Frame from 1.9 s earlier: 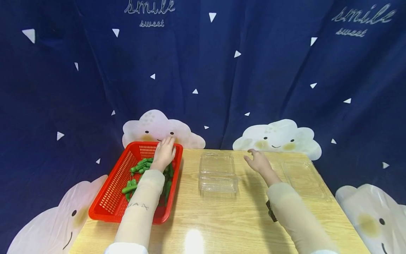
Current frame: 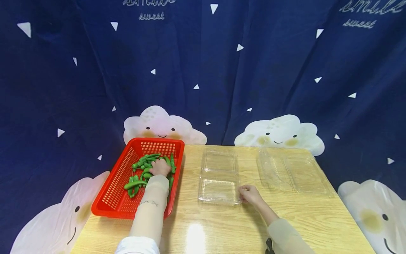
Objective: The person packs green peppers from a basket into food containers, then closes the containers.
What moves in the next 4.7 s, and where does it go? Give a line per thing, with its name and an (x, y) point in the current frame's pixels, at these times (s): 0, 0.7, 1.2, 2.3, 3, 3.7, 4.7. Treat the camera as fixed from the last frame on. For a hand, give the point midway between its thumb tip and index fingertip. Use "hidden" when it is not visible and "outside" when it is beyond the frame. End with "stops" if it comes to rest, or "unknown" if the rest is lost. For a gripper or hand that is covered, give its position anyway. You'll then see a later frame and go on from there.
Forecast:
bunch of green peppers: hidden hidden (162, 165) (181, 142) (217, 161) (212, 178) (214, 184)
left hand: (169, 166) (171, 161) (173, 162) (185, 136) (222, 161) (229, 178) (228, 187)

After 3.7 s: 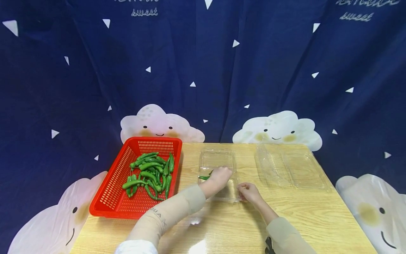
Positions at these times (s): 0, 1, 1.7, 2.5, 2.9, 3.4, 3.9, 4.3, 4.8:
bunch of green peppers: hidden hidden hidden hidden hidden (148, 167) (151, 160) (168, 148) (206, 148)
left hand: (227, 175) (227, 184) (228, 177) (167, 158) (152, 168) (154, 170) (155, 163) (171, 148) (205, 149)

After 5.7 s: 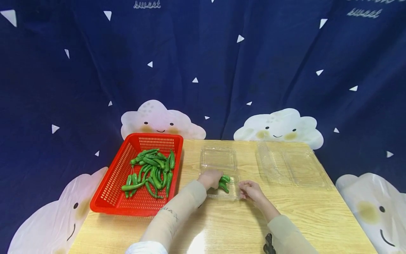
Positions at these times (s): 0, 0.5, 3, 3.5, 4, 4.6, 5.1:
bunch of green peppers: hidden hidden hidden hidden hidden (150, 171) (152, 162)
left hand: (219, 184) (221, 187) (139, 132) (137, 132) unknown

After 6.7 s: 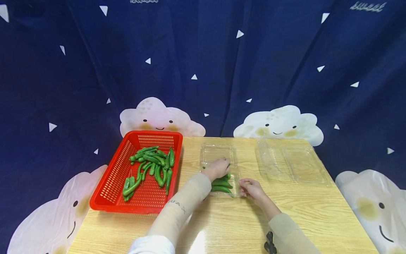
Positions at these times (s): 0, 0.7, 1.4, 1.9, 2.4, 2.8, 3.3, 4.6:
bunch of green peppers: (216, 169) (216, 177) stops
bunch of green peppers: hidden hidden hidden hidden (165, 163) (163, 161) (161, 156) (203, 145)
left hand: (232, 164) (232, 178) (216, 140) (175, 147) (169, 166) (168, 164) (167, 152) (211, 137)

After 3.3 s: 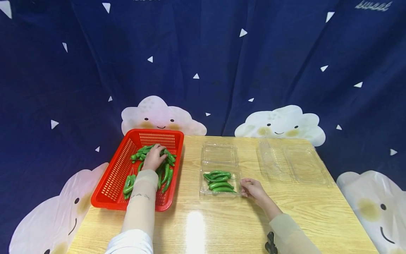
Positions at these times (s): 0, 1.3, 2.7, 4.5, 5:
bunch of green peppers: (162, 155) (204, 144) (221, 185) stops
left hand: (169, 151) (213, 136) (236, 183) (144, 126) (146, 124)

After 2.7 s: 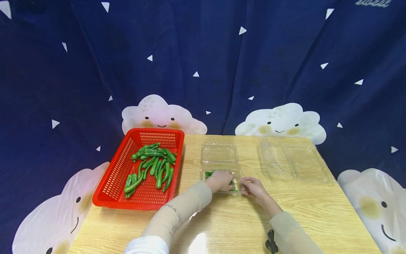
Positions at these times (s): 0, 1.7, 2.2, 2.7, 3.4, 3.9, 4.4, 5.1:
green pepper: (160, 179) (160, 174) (160, 173) (202, 162) (221, 158) (225, 170) (224, 170) (221, 170)
left hand: (237, 182) (143, 124) (146, 122) (175, 148) (224, 161) (228, 172) (228, 169) (183, 137)

